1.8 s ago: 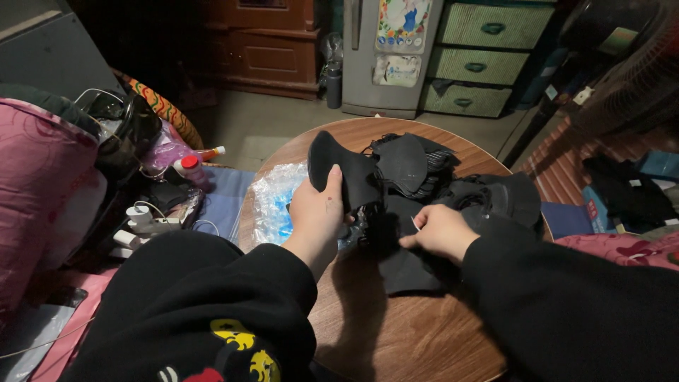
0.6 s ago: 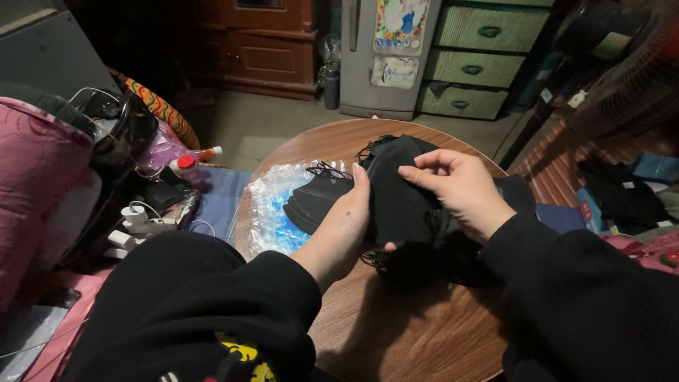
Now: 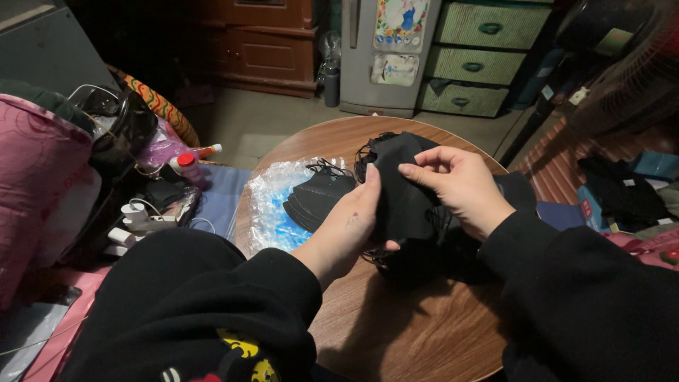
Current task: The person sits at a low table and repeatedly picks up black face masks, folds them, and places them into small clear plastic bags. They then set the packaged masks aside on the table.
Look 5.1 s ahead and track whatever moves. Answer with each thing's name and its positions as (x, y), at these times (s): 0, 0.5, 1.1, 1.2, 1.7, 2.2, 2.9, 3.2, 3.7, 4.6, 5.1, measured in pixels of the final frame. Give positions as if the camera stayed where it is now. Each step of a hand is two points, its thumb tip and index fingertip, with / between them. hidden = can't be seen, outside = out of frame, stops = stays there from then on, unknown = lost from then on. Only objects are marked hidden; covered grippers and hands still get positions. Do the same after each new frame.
stack of black face masks: (397, 202) (400, 198) (381, 180) (379, 178) (344, 177) (346, 181) (344, 179) (330, 178) (382, 194) (397, 195) (397, 194)
black face mask: hidden hidden hidden hidden (406, 219) (409, 217) (408, 214) (425, 166) (399, 186) (400, 193) hidden
left hand: (381, 158)/(400, 183) (401, 186)/(399, 196) (365, 164)/(372, 179) (359, 163)/(365, 176) (324, 170)/(330, 186) (327, 173)/(332, 187) (326, 171)/(332, 188) (313, 170)/(322, 183) (389, 179)/(388, 190) (360, 155)/(392, 176) (399, 171)/(394, 181)
right hand: (402, 169)/(414, 162) (399, 169)/(413, 161) (401, 166)/(412, 177) (406, 164)/(414, 181) (403, 225)/(424, 206) (407, 237)/(428, 206) (405, 232)/(419, 213) (430, 150)/(442, 148) (407, 154)/(409, 152) (403, 162)/(405, 157) (403, 165)/(405, 160)

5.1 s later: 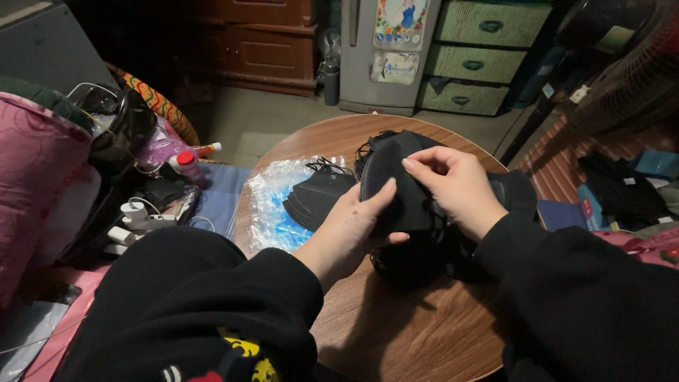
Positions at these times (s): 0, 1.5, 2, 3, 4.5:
stack of black face masks: (398, 193) (402, 197) (401, 199) (400, 197) (412, 202)
small clear plastic bag: hidden hidden (300, 216) (327, 206) (365, 204)
left hand: (400, 170)/(395, 180) (314, 227)/(299, 229) (314, 234)/(293, 233) (316, 182)/(318, 190) (351, 167)/(350, 171)
right hand: (404, 164)/(405, 159) (399, 175)/(402, 180) (397, 178)/(401, 184) (397, 180)/(401, 186) (409, 176)/(404, 174)

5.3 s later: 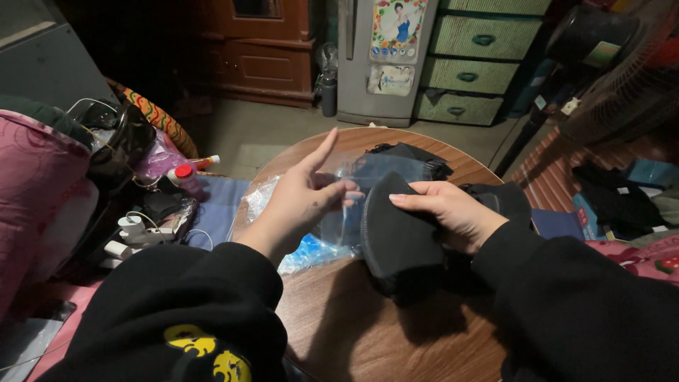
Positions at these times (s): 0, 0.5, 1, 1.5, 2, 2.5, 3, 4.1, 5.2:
stack of black face masks: (401, 233) (402, 239) (399, 248) (402, 249) (399, 213) (389, 230) (394, 244) (398, 217) (403, 222)
small clear plastic bag: (363, 196) (363, 205) (351, 219) (359, 210) (343, 184) (368, 180) (380, 181) (387, 183) (373, 184)
left hand: (342, 184)/(331, 130) (344, 179)/(343, 174) (312, 167)/(321, 178) (343, 174)/(346, 183) (316, 153)/(320, 164) (361, 188)/(371, 193) (362, 188)/(370, 190) (372, 180)/(383, 175) (398, 190)/(411, 185)
right hand: (389, 200)/(384, 199) (383, 210)/(382, 210) (377, 223)/(385, 224) (392, 228)/(400, 229) (395, 189)/(401, 188) (381, 201)/(370, 180) (380, 217)/(367, 189) (399, 178)/(391, 185) (391, 186)/(390, 184)

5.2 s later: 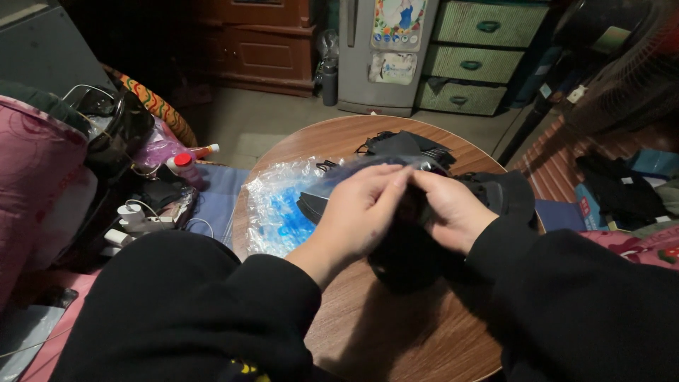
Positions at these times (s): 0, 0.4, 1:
stack of black face masks: (406, 212) (393, 202) (370, 185)
small clear plastic bag: (377, 173) (373, 188) (370, 174)
left hand: (402, 179)/(416, 174) (443, 210)/(460, 198) (327, 128)/(358, 126)
right hand: (395, 175)/(393, 173) (400, 171)/(393, 174) (441, 139)/(422, 144)

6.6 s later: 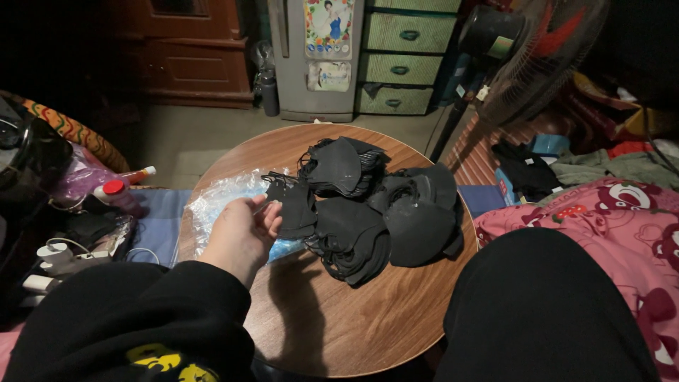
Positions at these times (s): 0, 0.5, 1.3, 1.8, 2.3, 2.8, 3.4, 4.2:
left hand: (247, 206)/(261, 201) (254, 206)/(268, 200) (258, 209)/(272, 199) (262, 206)/(276, 203) (267, 207)/(279, 204) (272, 208)/(285, 204) (325, 304)/(311, 310) (300, 296)/(270, 316)

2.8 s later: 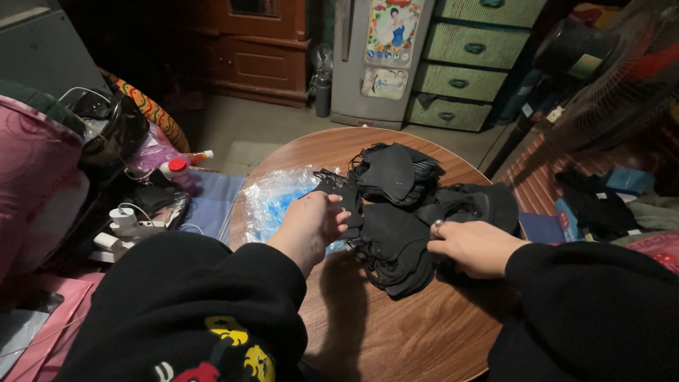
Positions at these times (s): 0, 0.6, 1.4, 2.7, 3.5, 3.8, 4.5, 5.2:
black face mask: (465, 256) (465, 256) (465, 256) (461, 254) (401, 244) (395, 246) (362, 236) (356, 236)
left hand: (325, 203)/(338, 202) (374, 308)/(355, 312) (344, 295)/(312, 310) (362, 264)/(338, 268) (401, 215)/(397, 244) (391, 217)/(393, 243) (361, 209)/(364, 227) (361, 212)/(362, 225)
right hand: (464, 267)/(438, 252) (460, 260)/(434, 254) (457, 254)/(438, 251) (447, 255)/(443, 246) (399, 213)/(404, 203) (394, 217)/(398, 207) (454, 279)/(431, 253) (438, 265)/(436, 262)

